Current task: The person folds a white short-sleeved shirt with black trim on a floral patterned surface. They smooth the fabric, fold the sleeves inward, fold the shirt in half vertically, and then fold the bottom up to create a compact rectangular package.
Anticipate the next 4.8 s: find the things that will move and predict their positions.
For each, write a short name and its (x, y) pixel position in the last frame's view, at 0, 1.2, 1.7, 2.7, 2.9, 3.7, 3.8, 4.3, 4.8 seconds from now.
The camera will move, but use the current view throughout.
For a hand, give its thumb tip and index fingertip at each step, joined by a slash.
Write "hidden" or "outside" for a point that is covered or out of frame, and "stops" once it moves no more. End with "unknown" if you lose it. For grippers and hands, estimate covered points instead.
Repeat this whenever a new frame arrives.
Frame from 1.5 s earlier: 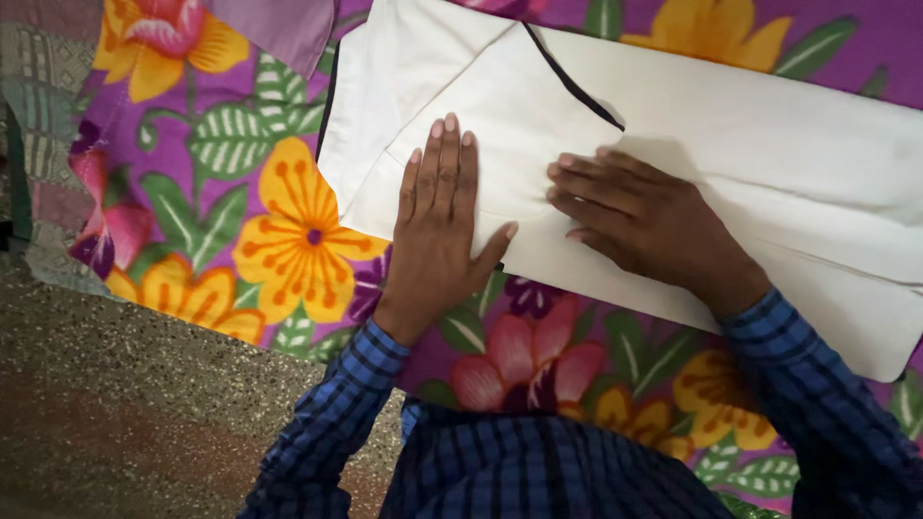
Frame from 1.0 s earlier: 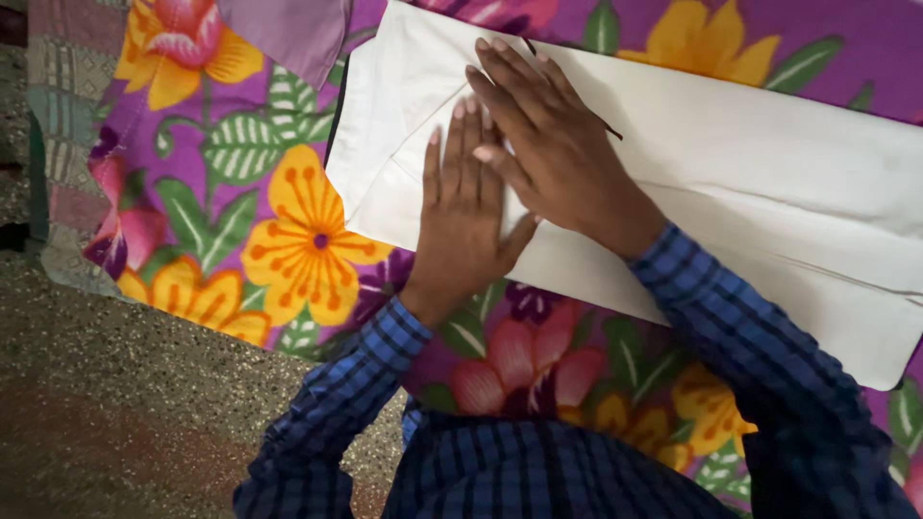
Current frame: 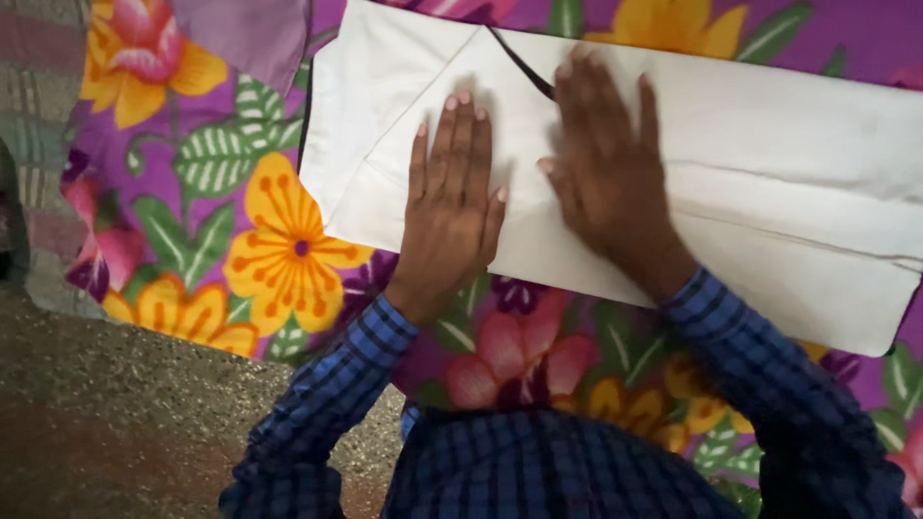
white shirt with black trim: (613, 173) (613, 173) (613, 173) (626, 165) (632, 173) (612, 147) (603, 147) (590, 153) (602, 156)
left hand: (510, 191)/(481, 112) (488, 201)/(450, 122) (603, 219)/(636, 156) outside outside (894, 39)/(917, 62) (870, 45)/(895, 62) (828, 127)/(828, 126) (828, 140)/(837, 143)
right hand: (540, 159)/(564, 74) (913, 241)/outside outside (898, 333)/outside (897, 327)/outside (749, 304)/(799, 302) (734, 299)/(783, 288) (725, 313)/(765, 280) (716, 299)/(755, 267)

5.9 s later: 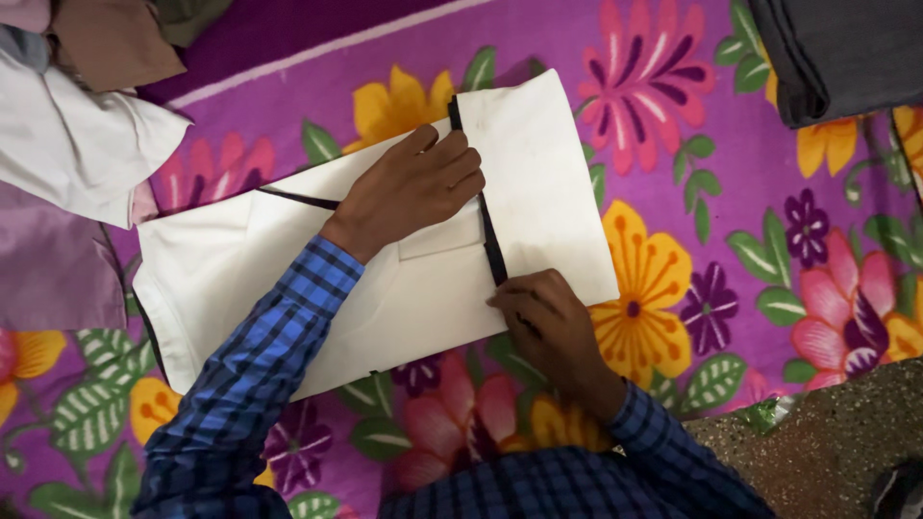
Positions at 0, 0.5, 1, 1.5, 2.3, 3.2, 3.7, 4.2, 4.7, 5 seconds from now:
white shirt with black trim: (378, 248) (378, 247) (372, 249) (377, 250) (380, 244) (383, 256) (380, 250) (366, 269) (280, 306) (313, 293)
left hand: (452, 177)/(448, 182) (446, 194)/(447, 189) (528, 234)/(497, 129) (525, 249)/(467, 130) (518, 342)/(532, 312) (595, 355)/(608, 331) (615, 297)/(619, 284) (613, 323)/(611, 307) (430, 380)/(406, 365) (363, 366)/(341, 357)
right hand: (504, 310)/(498, 301) (500, 315)/(493, 305) (510, 320)/(495, 287) (545, 143)/(537, 81) (585, 270)/(599, 206) (622, 156)/(608, 140) (568, 113)/(558, 115) (541, 86)/(527, 99) (366, 118)/(356, 122) (317, 188)/(297, 168)

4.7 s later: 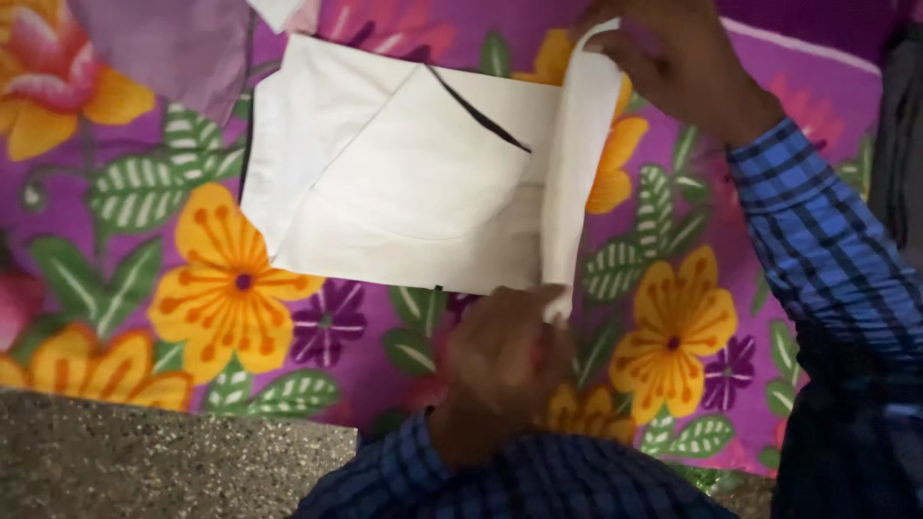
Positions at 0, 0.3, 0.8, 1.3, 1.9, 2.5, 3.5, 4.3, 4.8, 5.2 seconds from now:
white shirt with black trim: (425, 176) (423, 182) (424, 179) (417, 174) (417, 174) (449, 203) (453, 214) (453, 214) (452, 214) (461, 215)
left hand: (563, 318)/(560, 293) (452, 276)/(434, 257) (437, 285)/(421, 270) (529, 331)/(532, 304) (529, 317)/(531, 301) (398, 382)/(411, 349) (330, 258)/(323, 255) (311, 179)/(306, 180) (323, 130)/(309, 115) (404, 118)/(394, 87)
right hand: (603, 39)/(590, 37) (485, 81)/(476, 50) (475, 88)/(466, 47) (579, 65)/(546, 72) (587, 101)/(569, 105) (615, 282)/(597, 266) (580, 205)/(575, 191) (560, 119)/(566, 113) (525, 92)/(527, 79) (537, 96)/(547, 84)

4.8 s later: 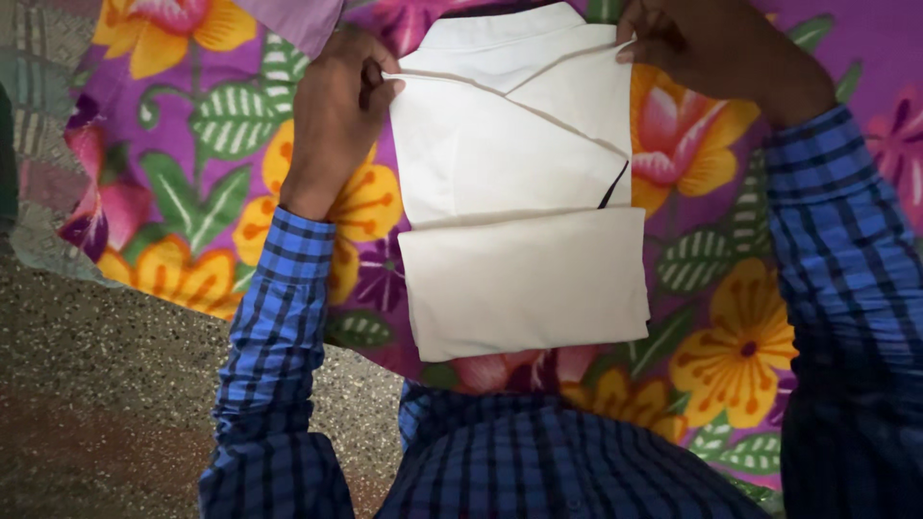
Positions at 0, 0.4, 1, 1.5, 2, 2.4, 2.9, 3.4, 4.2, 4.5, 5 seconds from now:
white shirt with black trim: (519, 187) (529, 191) (537, 193) (520, 192) (525, 191) (516, 189) (535, 189) (532, 195) (529, 208) stops
left hand: (399, 83)/(386, 66) (484, 79)/(480, 44) (611, 74)/(611, 35) (637, 154)/(651, 118) (648, 233)/(691, 199) (626, 220)/(644, 181) (455, 288)/(424, 286) (444, 315)/(426, 319) (442, 350)/(413, 327) (450, 365)/(417, 344) (422, 357)/(437, 330)
right hand: (625, 59)/(631, 42) (639, 66)/(654, 53) (645, 238)/(672, 220) (631, 318)/(675, 267) (638, 318)/(675, 271) (641, 321)/(665, 278) (634, 310)/(647, 279) (635, 311)/(651, 294) (631, 333)/(655, 289) (629, 351)/(639, 326) (656, 319)/(635, 301)

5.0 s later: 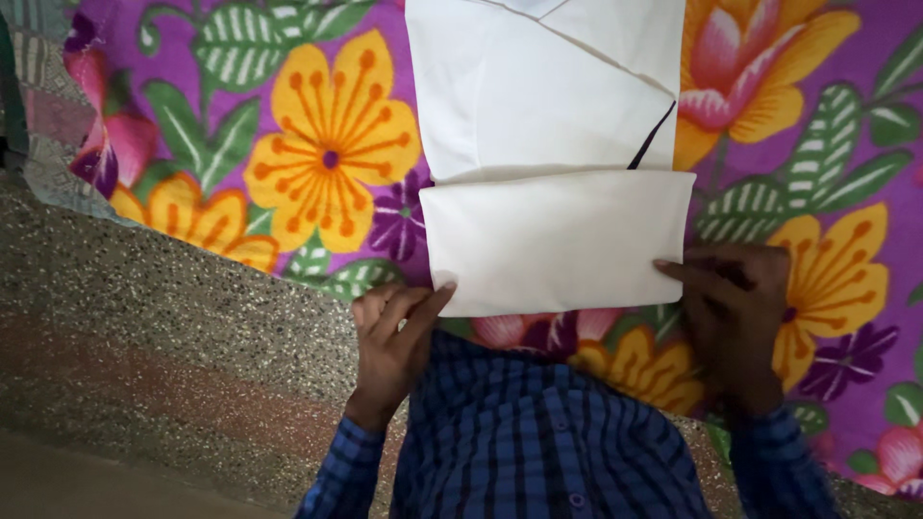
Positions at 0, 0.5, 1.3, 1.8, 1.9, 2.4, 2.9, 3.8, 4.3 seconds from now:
white shirt with black trim: (551, 151) (548, 127) (541, 54) (537, 41) (537, 42) (534, 39) (533, 39) outside (683, 145)
left hand: (433, 315)/(449, 288) (407, 256)/(412, 234) (400, 71)/(383, 67) (449, 111)/(384, 54) (444, 110)/(388, 46) (431, 139)/(376, 101) (430, 128)/(389, 98) (576, 137)/(611, 112) (572, 185)/(558, 153)
right hand: (685, 281)/(664, 261) (738, 209)/(736, 199) (658, 45)/outside (661, 41)/outside (657, 65)/outside (657, 101)/(728, 36) (485, 172)/(459, 107) outside (794, 210)/(816, 178)

